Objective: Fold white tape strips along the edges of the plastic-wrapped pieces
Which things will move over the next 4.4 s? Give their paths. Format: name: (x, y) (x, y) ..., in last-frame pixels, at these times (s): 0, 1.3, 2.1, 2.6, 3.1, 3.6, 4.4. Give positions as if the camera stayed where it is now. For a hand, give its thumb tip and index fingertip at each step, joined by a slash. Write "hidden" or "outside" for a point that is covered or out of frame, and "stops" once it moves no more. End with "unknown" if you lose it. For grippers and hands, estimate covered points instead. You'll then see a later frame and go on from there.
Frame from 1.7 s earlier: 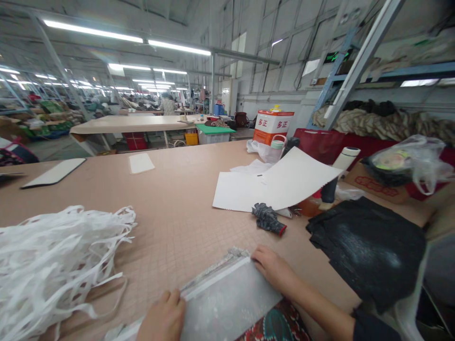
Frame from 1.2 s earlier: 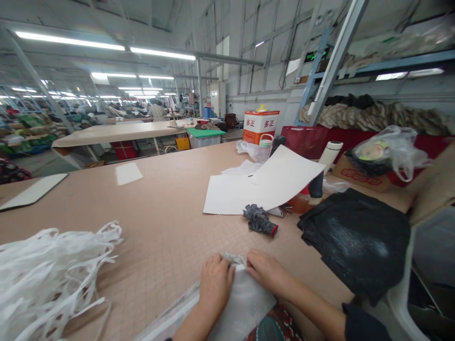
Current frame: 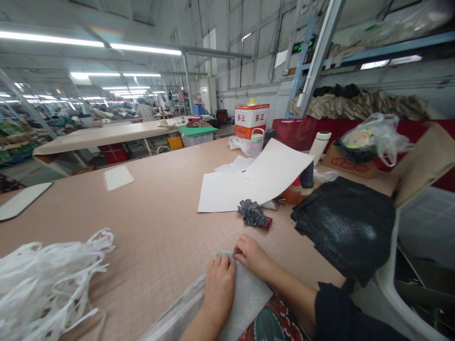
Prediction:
plastic-wrapped patterned piece: (238, 308) (235, 312) outside outside outside outside outside
left hand: (231, 271)/(235, 264) (225, 277)/(231, 273) (160, 336)/(169, 334) outside outside outside outside
right hand: (238, 255)/(234, 254) (236, 271)/(228, 273) (197, 310)/(195, 312) (186, 310)/(184, 318) (232, 288)/(223, 293) outside outside

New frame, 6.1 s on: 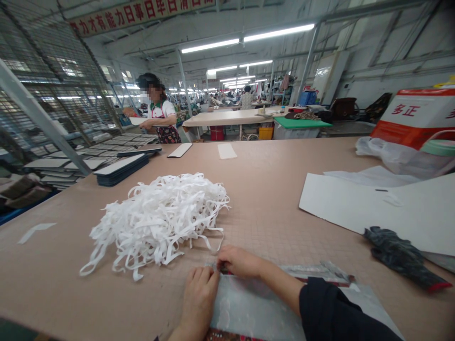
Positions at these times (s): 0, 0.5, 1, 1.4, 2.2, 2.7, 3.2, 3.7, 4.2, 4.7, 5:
plastic-wrapped patterned piece: (272, 309) (271, 310) (270, 311) (268, 307) outside outside hidden hidden hidden hidden hidden
plastic-wrapped patterned piece: hidden hidden hidden hidden (279, 300) (299, 308) (301, 301) (311, 318) (303, 312) (301, 304) (295, 304)
right hand: (226, 266)/(219, 272) (220, 264)/(218, 267) (222, 260)/(218, 261) (264, 283)/(262, 287) (348, 320)/(333, 315) (309, 280)/(305, 282) (358, 301)/(335, 286) (271, 295)/(264, 297) (257, 292)/(245, 290) (371, 285)/(353, 277) (266, 234)/(261, 236)

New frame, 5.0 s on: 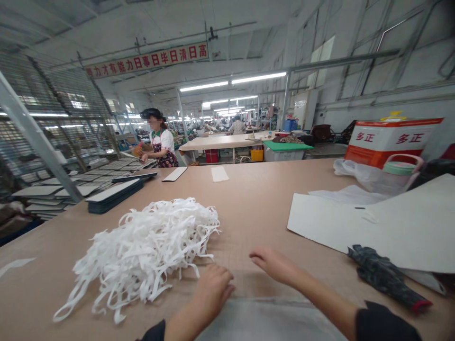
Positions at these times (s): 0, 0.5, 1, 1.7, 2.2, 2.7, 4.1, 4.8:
plastic-wrapped patterned piece: (267, 322) (267, 322) (267, 322) (267, 322) (267, 322) (267, 322) outside outside
white tape strip: hidden (227, 230) (295, 234) (307, 258) (367, 249) (287, 265) (262, 307) (253, 317)
left hand: (230, 290)/(232, 285) (192, 245)/(191, 230) unknown
right hand: (256, 259)/(252, 262) (243, 230)/(242, 235) (339, 237)/(341, 242) (334, 259)/(339, 262) (389, 227)/(383, 228) (285, 265)/(279, 248) (315, 318)/(323, 331) (312, 333)/outside

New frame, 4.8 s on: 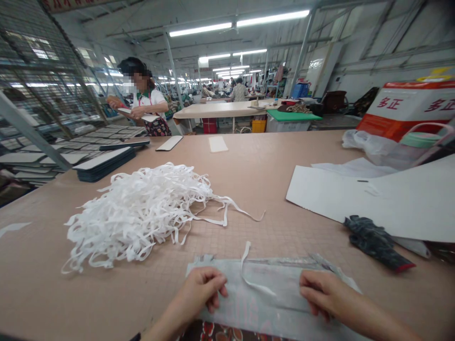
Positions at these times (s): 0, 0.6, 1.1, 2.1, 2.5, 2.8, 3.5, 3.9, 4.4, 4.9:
white tape strip: (246, 278) (291, 240) (283, 266) (260, 268) (261, 266) (260, 264) (258, 260) stops
left hand: (228, 278)/(226, 293) (277, 305)/(277, 303) (234, 284)/(230, 291) (207, 265)/(212, 262) (209, 273)/(226, 261) (218, 271)/(232, 268) (281, 276)/(291, 274) (265, 278)/(278, 274) (257, 279)/(275, 270) (263, 278)/(282, 269)
right hand: (300, 290)/(307, 297) (293, 257)/(291, 252) (334, 251)/(328, 244) (311, 270)/(307, 271) (315, 271)/(312, 274) (319, 274)/(312, 274) (350, 273)/(344, 270) (349, 276)/(341, 270) (350, 274)/(342, 273) (347, 271)/(340, 268)

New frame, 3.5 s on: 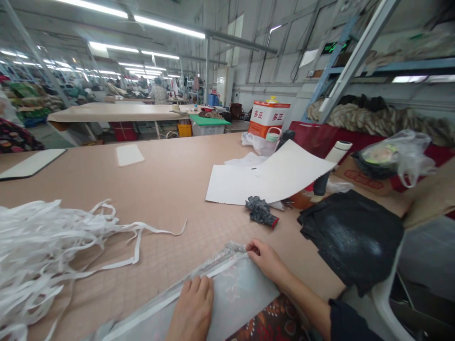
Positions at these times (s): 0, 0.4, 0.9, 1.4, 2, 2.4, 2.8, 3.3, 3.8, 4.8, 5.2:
plastic-wrapped patterned piece: (217, 298) (217, 298) (217, 298) (217, 298) (217, 298) (204, 317) (247, 303) (261, 292) (262, 293) (253, 298) (240, 310)
white tape strip: (181, 290) (183, 289) (181, 293) (180, 292) (174, 300) (190, 286) (188, 288) (196, 282) (197, 282) (189, 284) (176, 292)
left hand: (201, 297)/(212, 284) (184, 313)/(199, 295) (176, 321)/(197, 291) (182, 314)/(203, 285) outside/(161, 315) (159, 313)/(173, 308) (239, 258)/(238, 254) (239, 260)/(243, 256) (238, 262)/(244, 252) (233, 259)/(238, 259) (221, 275)/(226, 273)
right hand: (251, 253)/(248, 253) (249, 257)/(245, 255) (250, 255)/(246, 257) (249, 253)/(245, 253) (241, 280)/(228, 276) (255, 257)/(251, 261) (254, 255)/(253, 253) (252, 253)/(246, 246) (248, 248)/(246, 249) (247, 252)/(239, 253) (246, 268)/(238, 269)

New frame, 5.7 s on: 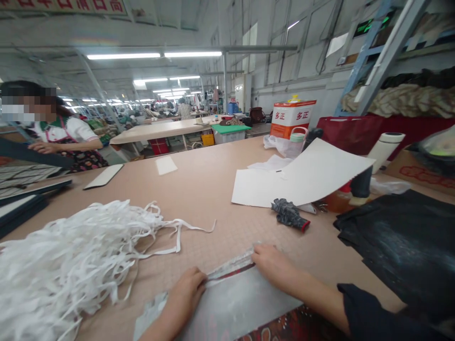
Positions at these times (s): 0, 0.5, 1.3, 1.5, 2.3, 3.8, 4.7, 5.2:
plastic-wrapped patterned piece: (224, 303) (222, 309) (219, 316) (225, 304) (222, 314) (219, 318) (221, 313) (231, 332)
left hand: (200, 287)/(207, 288) (188, 302)/(193, 305) (154, 330)/(164, 322) (153, 332)/(163, 325) (153, 329)/(151, 315) (151, 330)/(164, 313) (164, 313)/(171, 307) outside
right hand: (258, 264)/(255, 270) (243, 281)/(240, 285) (176, 305)/(172, 313) (170, 326)/(168, 325) (174, 310)/(170, 315) (165, 301)/(158, 306) (244, 274)/(242, 280) (278, 302)/(266, 299)

